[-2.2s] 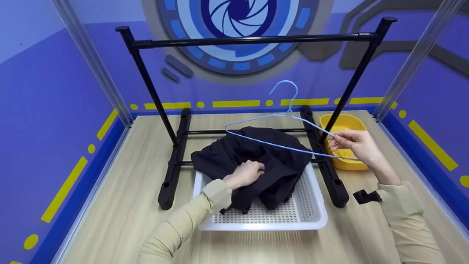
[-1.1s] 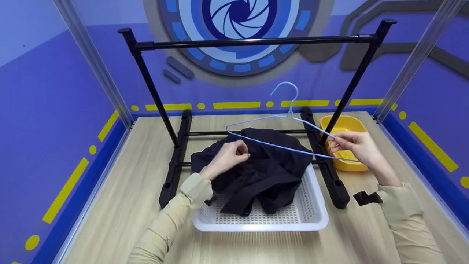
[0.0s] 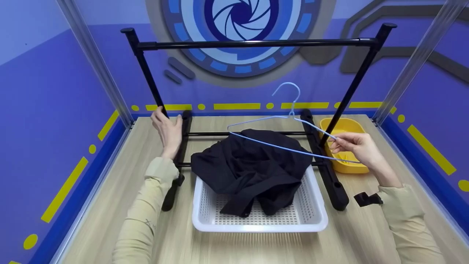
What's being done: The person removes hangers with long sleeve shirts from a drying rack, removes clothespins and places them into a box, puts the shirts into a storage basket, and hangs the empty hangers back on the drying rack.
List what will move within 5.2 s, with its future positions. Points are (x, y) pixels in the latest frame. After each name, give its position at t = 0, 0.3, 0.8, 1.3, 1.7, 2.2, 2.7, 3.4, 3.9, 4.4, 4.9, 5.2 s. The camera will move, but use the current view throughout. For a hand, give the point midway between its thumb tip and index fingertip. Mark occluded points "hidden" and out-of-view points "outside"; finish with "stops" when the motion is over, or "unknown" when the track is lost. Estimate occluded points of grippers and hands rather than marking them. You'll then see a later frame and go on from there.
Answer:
light blue wire hanger: (291, 131) (291, 130) (289, 130) (291, 130) (289, 131) (290, 130) (297, 120) (315, 86) (315, 88) (310, 86) (306, 92) (306, 92)
left hand: (175, 113) (165, 109) (162, 102) (164, 100) (166, 103) stops
right hand: (335, 142) (335, 142) (334, 143) (335, 143) (334, 143) (334, 142) (339, 134) (353, 110) (351, 111) (346, 108) (343, 111) (343, 111)

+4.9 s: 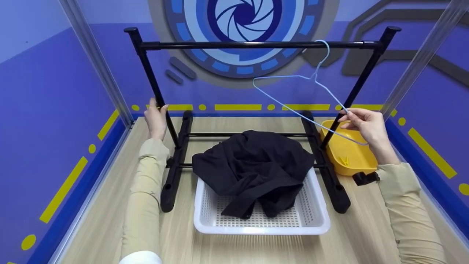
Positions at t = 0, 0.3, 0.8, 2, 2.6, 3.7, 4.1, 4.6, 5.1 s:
left hand: (168, 106) (168, 105) (168, 106) (168, 106) (168, 112) (209, 129) (222, 137) (228, 141) (229, 143)
right hand: (346, 114) (346, 114) (348, 114) (351, 113) (344, 117) (302, 138) (292, 152) (286, 155) (287, 150)

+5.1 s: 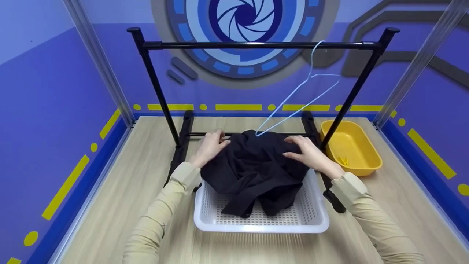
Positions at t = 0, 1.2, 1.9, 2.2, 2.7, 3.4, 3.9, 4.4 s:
left hand: (230, 142) (236, 146) (236, 152) (233, 155) (233, 152) (231, 151) (229, 151) (227, 145)

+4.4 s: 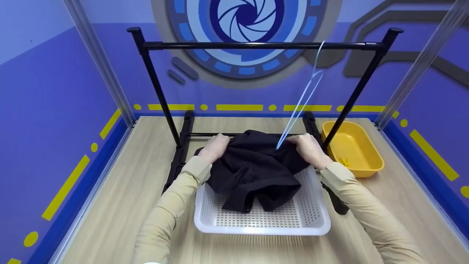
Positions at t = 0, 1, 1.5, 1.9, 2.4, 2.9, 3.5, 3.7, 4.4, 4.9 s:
black long sleeve shirt: (256, 167) (257, 165) (256, 165) (256, 164) (254, 164) (254, 164) (252, 169) (253, 172) (253, 177) (255, 181)
left hand: (228, 146) (230, 144) (227, 145) (228, 144) (229, 143) (231, 140) (232, 143) (232, 145) (236, 163) (242, 181)
right hand: (294, 144) (298, 141) (299, 141) (300, 141) (301, 142) (304, 144) (307, 150) (307, 153) (303, 168) (296, 183)

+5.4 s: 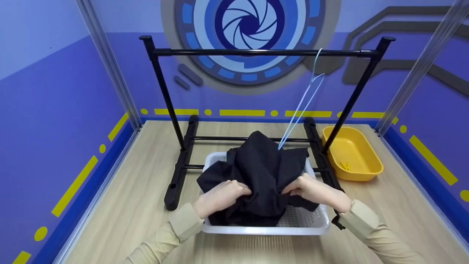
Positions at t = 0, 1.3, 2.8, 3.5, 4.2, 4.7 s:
left hand: (245, 196) (252, 208) (251, 152) (251, 152) stops
right hand: (289, 195) (278, 207) (282, 154) (277, 155) stops

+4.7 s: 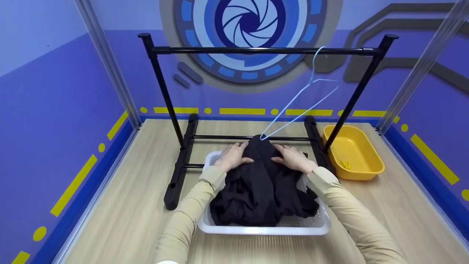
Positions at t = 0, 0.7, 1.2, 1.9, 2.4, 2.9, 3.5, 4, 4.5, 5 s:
left hand: (254, 153) (250, 160) (250, 155) (247, 152) (247, 151) (245, 151) (244, 150) (246, 153) (244, 161) (245, 172)
right hand: (275, 154) (276, 158) (280, 158) (280, 150) (278, 153) (284, 154) (284, 149) (294, 157) (292, 165) (290, 174)

